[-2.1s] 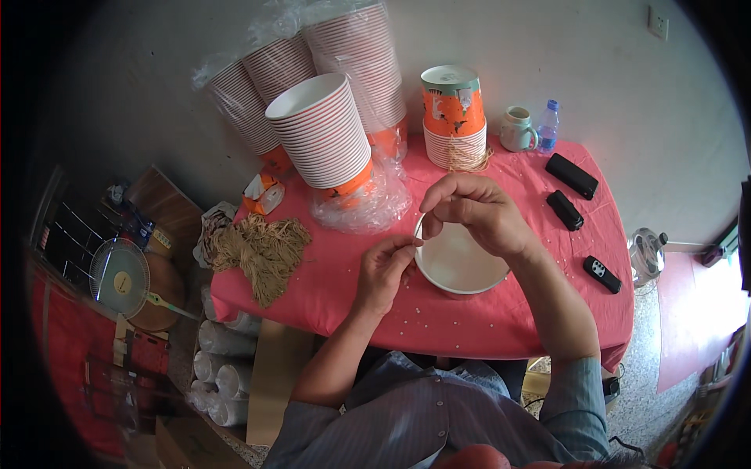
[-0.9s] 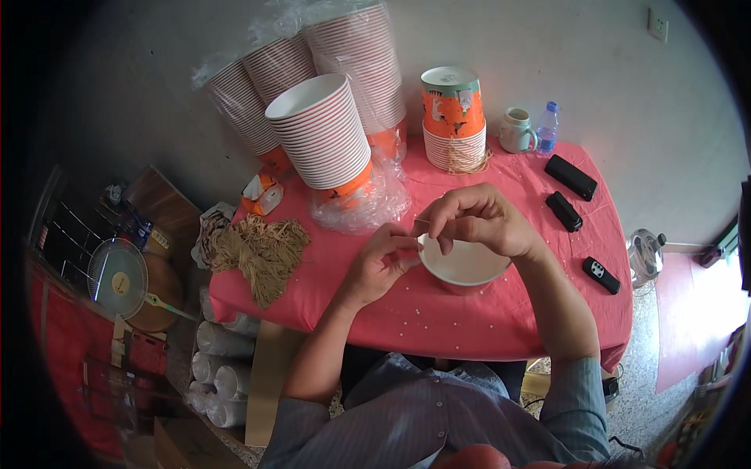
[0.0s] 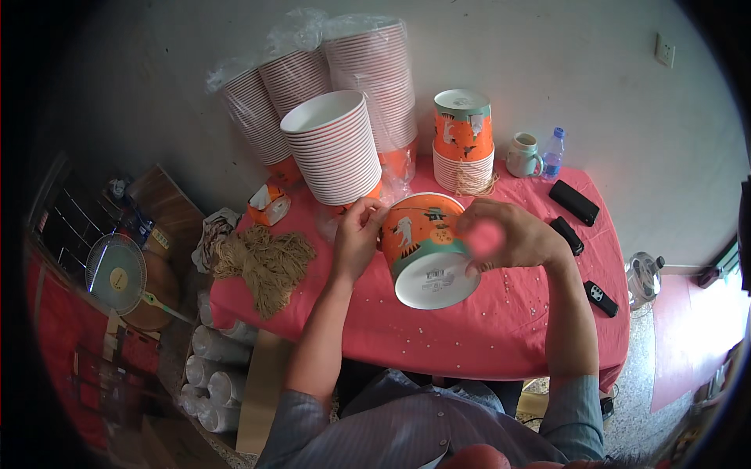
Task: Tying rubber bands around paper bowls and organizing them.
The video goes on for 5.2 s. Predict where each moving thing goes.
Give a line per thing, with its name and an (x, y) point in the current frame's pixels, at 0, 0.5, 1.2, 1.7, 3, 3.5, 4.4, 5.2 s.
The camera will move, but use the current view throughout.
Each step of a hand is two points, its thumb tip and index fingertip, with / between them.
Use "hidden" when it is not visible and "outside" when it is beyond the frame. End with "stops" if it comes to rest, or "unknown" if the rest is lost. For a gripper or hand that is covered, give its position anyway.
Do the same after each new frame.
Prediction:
orange paper bowl: (427, 249) (481, 142) (463, 109) (465, 122) hidden (460, 121) stops
orange paper bowl: (323, 114) (323, 114) (323, 114) (323, 114) (318, 116) (313, 111) (436, 201) (439, 238)
left hand: (382, 205)/(383, 209) (399, 197)/(399, 197) (424, 218)/(422, 209) (423, 219)/(422, 210) (426, 219)/(425, 211) (397, 202)/(391, 186) (307, 188)/(308, 182) (315, 272)/(315, 270)
right hand: (470, 265)/(463, 233) (533, 131)/(525, 124) (490, 83)/(491, 94) (487, 95)/(490, 106) (362, 97)/(359, 96) (335, 117)/(338, 115) (479, 244)/(475, 237) (462, 454)/(472, 428)

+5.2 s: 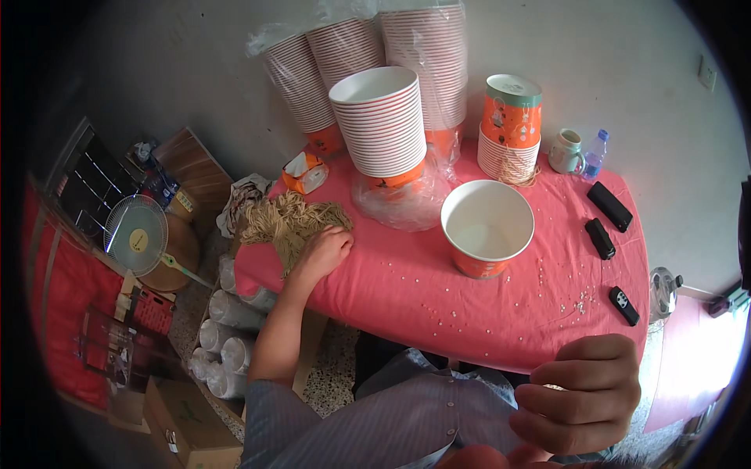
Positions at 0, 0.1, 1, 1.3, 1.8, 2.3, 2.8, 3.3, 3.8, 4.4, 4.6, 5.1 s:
tan string: hidden hidden (340, 237) (344, 236) (342, 222) (345, 211) (351, 192) (448, 231) (463, 244) (468, 252) (475, 250) (451, 212)
left hand: (349, 245)/(350, 243) (348, 244)/(348, 241) (334, 234)/(343, 224) (337, 237)/(344, 229) (332, 223)/(335, 214) (337, 214)/(338, 205) (341, 199)/(338, 191) (434, 235)/(437, 234) (450, 255)/(452, 250) (455, 265)/(452, 259) (463, 266)/(459, 263) (440, 226)/(441, 231)
right hand: (504, 444)/(519, 418) (519, 435)/(533, 411) (523, 435)/(539, 371) (500, 409)/(522, 356) (490, 391)/(512, 347) (490, 365)/(513, 344) (482, 335)/(502, 324) (467, 244)/(461, 225) (480, 238)/(483, 231) (477, 237)/(498, 243) (480, 233)/(499, 244) (485, 239)/(478, 246)

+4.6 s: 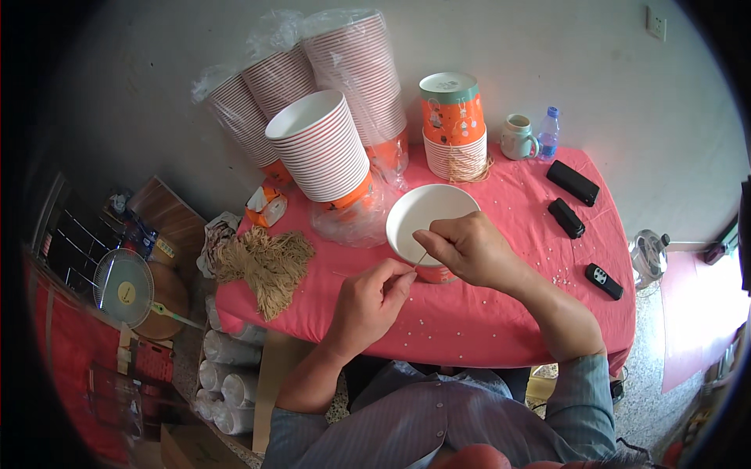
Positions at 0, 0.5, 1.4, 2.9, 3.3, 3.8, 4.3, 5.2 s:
orange paper bowl: (432, 227) (432, 227) (432, 227) (404, 249) (407, 248) (405, 249) (418, 234) (412, 232)
tan string: (420, 259) (390, 226) hidden hidden hidden hidden (400, 242) (412, 236)
loose tan string: hidden hidden (565, 173) (527, 270) stops
left hand: (412, 276)/(409, 274) (380, 241)/(383, 246) (440, 254)/(442, 242) (371, 277)/(377, 271) (373, 272)/(379, 274) (372, 268)/(378, 266) (401, 252)/(404, 246) (405, 255)/(409, 248)
right hand: (419, 242)/(444, 249) (429, 247)/(426, 253) (566, 144)/(549, 146) (435, 210)/(435, 209) (437, 209)/(438, 207) (437, 208)/(439, 203) (414, 237)/(413, 233) (427, 239)/(424, 233)

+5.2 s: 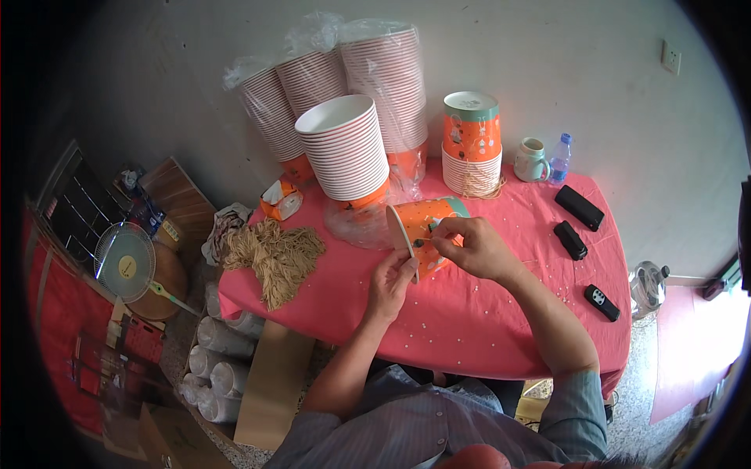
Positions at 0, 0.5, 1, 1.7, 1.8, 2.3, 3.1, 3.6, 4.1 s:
orange paper bowl: (425, 237) (395, 233) (409, 233) (401, 254) (389, 249) (390, 238) (392, 239) (386, 237) (391, 232)
tan string: (425, 240) (424, 245) (439, 230) (422, 239) (425, 232) (412, 249) (416, 250) (439, 277) (440, 278)
left hand: (415, 258)/(419, 253) (433, 265)/(422, 254) (441, 276)/(440, 271) (434, 297)/(433, 286) (427, 288)/(424, 278) (398, 264)/(391, 259) (411, 265)/(403, 259) (430, 265)/(421, 262) (422, 250)/(425, 239)
right hand: (439, 244)/(436, 239) (431, 245)/(428, 245) (436, 234)/(437, 229) (433, 246)/(433, 236) (435, 237)/(436, 231) (428, 259)/(427, 252) (432, 257)/(434, 249) (434, 248)/(435, 247) (435, 244)/(444, 252)

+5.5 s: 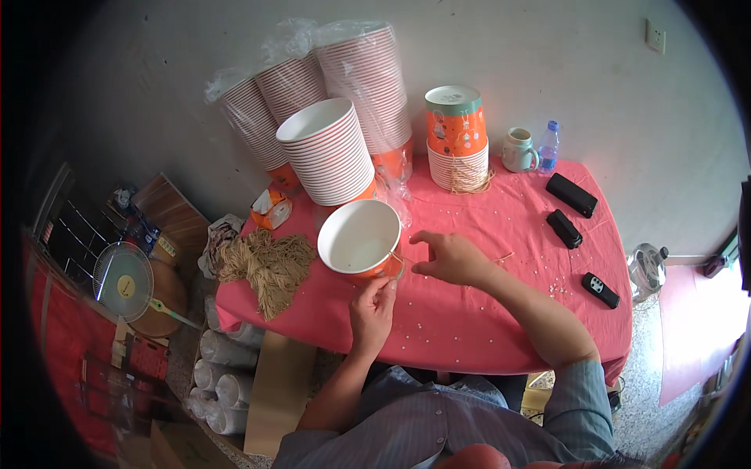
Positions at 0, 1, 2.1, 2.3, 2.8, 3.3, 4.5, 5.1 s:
orange paper bowl: (360, 240) (360, 240) (360, 240) (360, 240) (360, 240) (360, 240) (420, 217) (464, 209)
tan string: (399, 265) (398, 276) (402, 282) (404, 283) (400, 285) (391, 269) (404, 247) (417, 251)
left hand: (394, 284)/(392, 280) (407, 284)/(402, 279) (388, 275)/(393, 272) (392, 275)/(395, 272) (382, 273)/(383, 271) (397, 275)/(396, 274) (392, 256)/(398, 251) (409, 250)/(417, 245)
right hand: (418, 265)/(417, 251) (401, 272)/(403, 277) (419, 287)/(414, 273) (415, 278)/(408, 272) (423, 283)/(417, 278) (413, 259)/(410, 253) (422, 266)/(417, 260) (433, 257)/(435, 251)

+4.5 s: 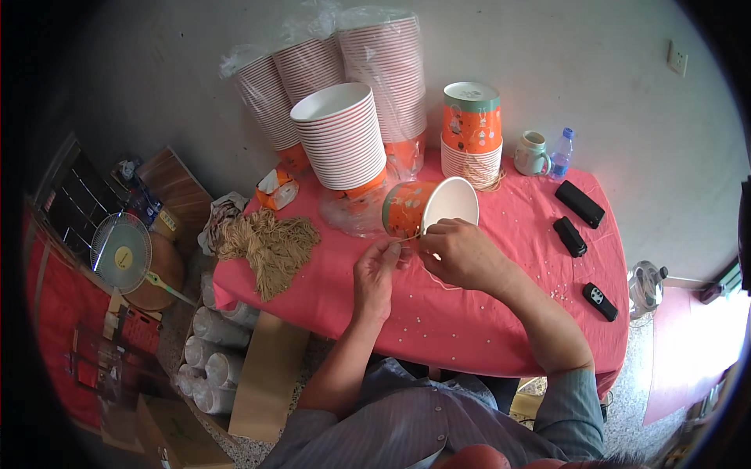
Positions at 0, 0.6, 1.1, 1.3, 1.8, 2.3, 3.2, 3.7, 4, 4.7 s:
orange paper bowl: (429, 210) (474, 206) (467, 220) stops
tan string: (411, 239) (424, 244) (417, 244) (417, 246) (430, 272) (431, 270) (427, 273) (428, 263) (428, 262) (416, 255)
left hand: (398, 246)/(404, 242) (415, 242)/(423, 238) (411, 252)/(408, 242) (413, 257)/(411, 247) (414, 254)/(407, 248) (413, 251)/(419, 251) (407, 254)/(410, 255) (409, 253)/(414, 252) (407, 254)/(413, 249) (402, 247)/(411, 248)
right hand: (428, 259)/(423, 253) (439, 252)/(442, 246) (429, 257)/(427, 243) (426, 250)/(424, 237) (423, 249)/(422, 240) (423, 248)/(421, 242) (428, 244)/(421, 235) (428, 249)/(425, 240) (429, 244)/(425, 235) (432, 235)/(430, 226)

